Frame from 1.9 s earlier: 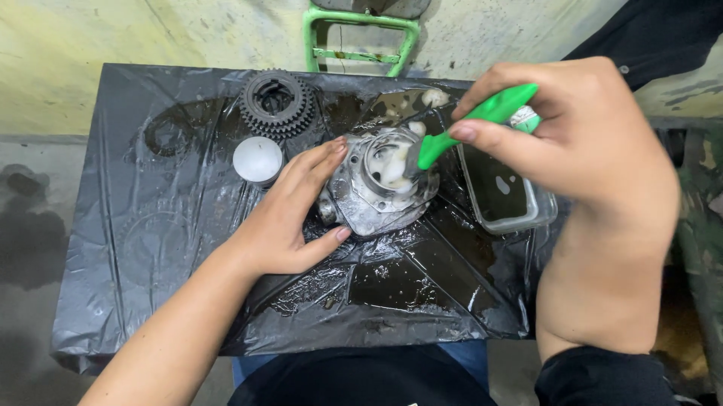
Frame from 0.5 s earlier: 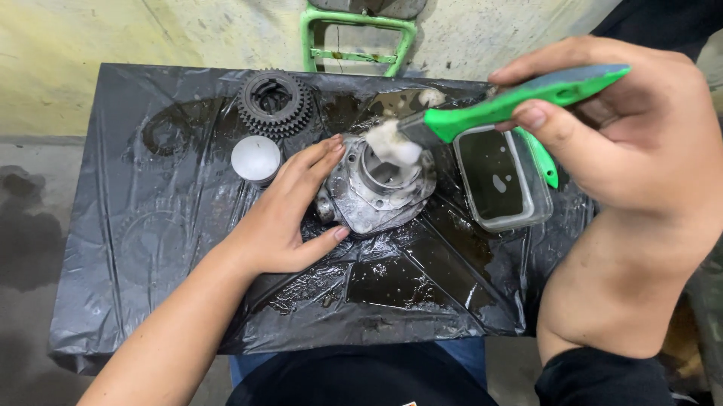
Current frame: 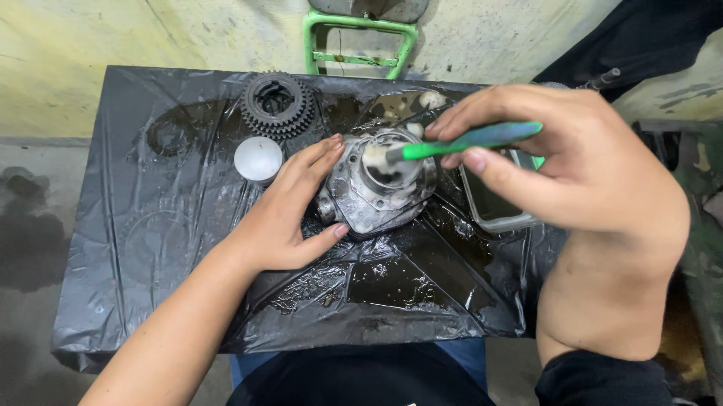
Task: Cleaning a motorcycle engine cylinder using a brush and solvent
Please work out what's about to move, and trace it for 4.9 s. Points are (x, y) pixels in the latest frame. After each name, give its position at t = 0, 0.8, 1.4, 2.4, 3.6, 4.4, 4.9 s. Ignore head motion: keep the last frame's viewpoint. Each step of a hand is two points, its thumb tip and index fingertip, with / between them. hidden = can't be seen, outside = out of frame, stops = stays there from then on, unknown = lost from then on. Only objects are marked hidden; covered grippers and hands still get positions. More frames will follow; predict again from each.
green-handled paintbrush: (435, 148) (449, 166) (483, 176) (451, 148) (468, 163) (463, 128) (486, 162)
right hand: (468, 152)/(441, 134) (491, 155)/(472, 163) (492, 154)/(497, 172) (475, 148)/(485, 149) (490, 164)/(485, 160) (470, 128)/(472, 135) (503, 166)/(495, 161)

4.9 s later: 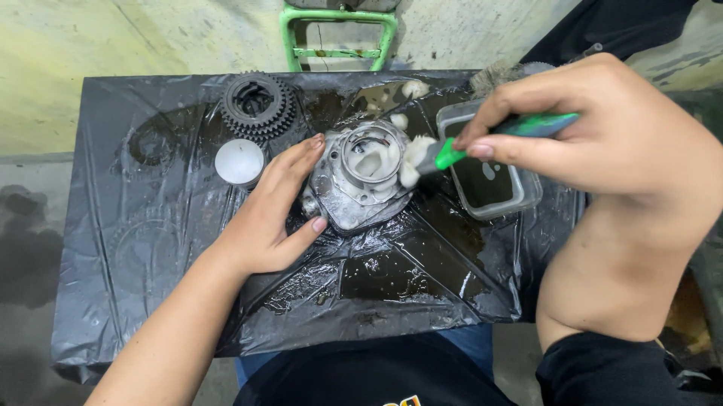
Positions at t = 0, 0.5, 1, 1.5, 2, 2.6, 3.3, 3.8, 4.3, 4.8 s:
green-handled paintbrush: (461, 150) (423, 140) (480, 141) (441, 179) (429, 151) (424, 96) (429, 91) (475, 95) (421, 97) (444, 58)
right hand: (477, 153)/(471, 148) (448, 173)/(433, 145) (507, 155)/(493, 142) (436, 189)/(442, 185) (456, 121)/(439, 126) (424, 54)/(436, 66) (430, 56)/(444, 70) (490, 31)/(494, 54) (435, 40)/(440, 62) (472, 2)/(472, 33)

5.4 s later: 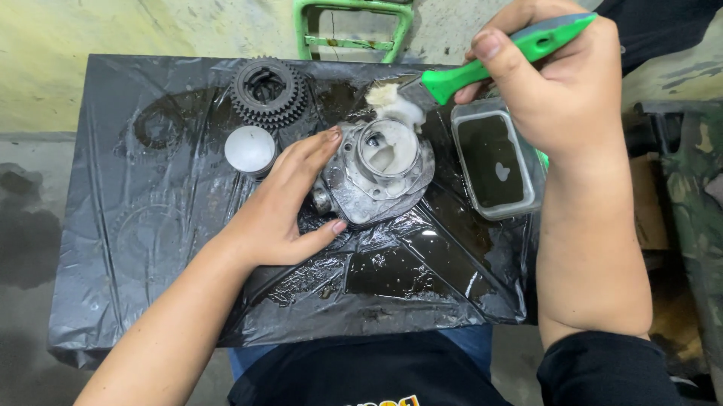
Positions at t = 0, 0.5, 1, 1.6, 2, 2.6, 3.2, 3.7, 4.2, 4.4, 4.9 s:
green-handled paintbrush: (456, 80) (426, 141) (464, 159) (465, 163) (449, 171) (452, 151) (509, 120) (477, 141) (477, 177) (473, 148) (434, 89)
right hand: (472, 32)/(480, 57) (438, 142)/(446, 143) (481, 163)/(488, 172) (482, 161)/(478, 170) (472, 169)/(470, 173) (481, 151)/(471, 154) (531, 119)/(521, 122) (505, 147)/(479, 132) (521, 179)/(491, 171) (529, 130)/(503, 135) (470, 12)/(453, 53)

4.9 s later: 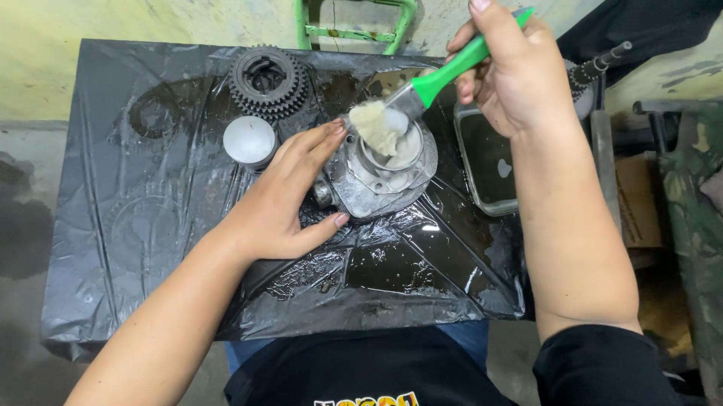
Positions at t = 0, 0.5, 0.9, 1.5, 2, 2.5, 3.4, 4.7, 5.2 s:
green-handled paintbrush: (438, 81) (480, 47) (452, 91) (439, 128) (422, 139) (433, 133) (435, 161) (444, 150) (444, 87)
right hand: (477, 1)/(458, 44) outside/(514, 17) outside/(486, 48) (469, 89)/(457, 105) (454, 131)/(428, 120) (482, 114)/(445, 94) (473, 190)/(434, 177) (625, 112)/(483, 160) (485, 1)/(466, 43)

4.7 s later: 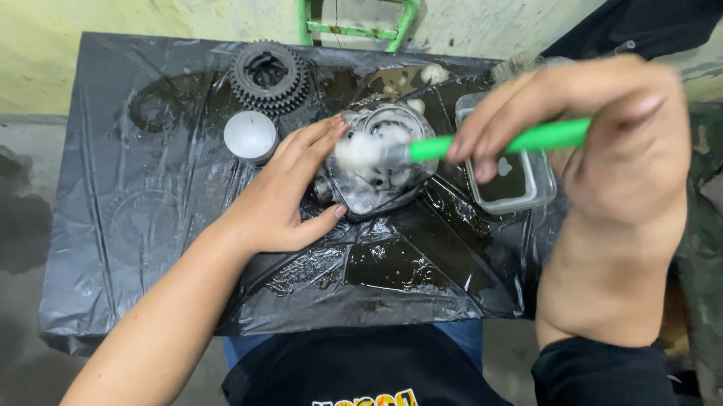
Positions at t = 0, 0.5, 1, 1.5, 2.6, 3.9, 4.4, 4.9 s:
green-handled paintbrush: (447, 147) (447, 84) (498, 48) (473, 91) (431, 86) (452, 49) (427, 74) (449, 67)
right hand: (634, 108)/(486, 158) outside/(470, 39) outside (499, 42)/(480, 65) (476, 94)/(458, 82) (501, 7)/(475, 32) (468, 43)/(456, 41) (507, 27)/(486, 28)

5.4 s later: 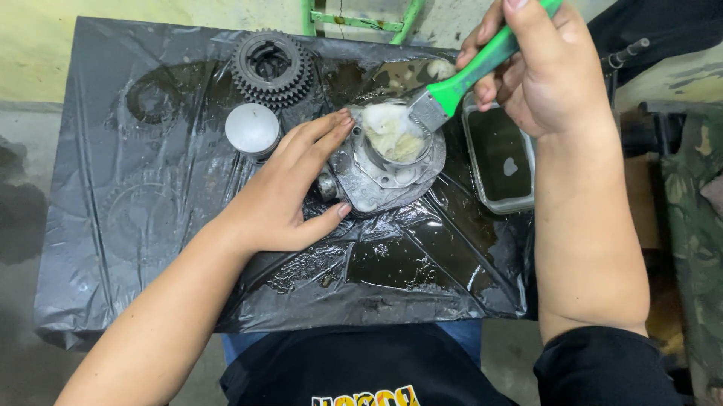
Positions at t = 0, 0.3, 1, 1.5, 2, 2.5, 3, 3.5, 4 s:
green-handled paintbrush: (459, 86) (486, 62) (462, 88) (444, 73) (500, 45) (454, 88) (449, 104) (429, 121) (423, 118)
right hand: outside/(486, 37) outside/(527, 19) (513, 6)/(486, 37) outside/(474, 26) outside (489, 4)/(475, 52) (488, 22)/(484, 45) (441, 60)/(448, 80) (425, 64)/(448, 84)

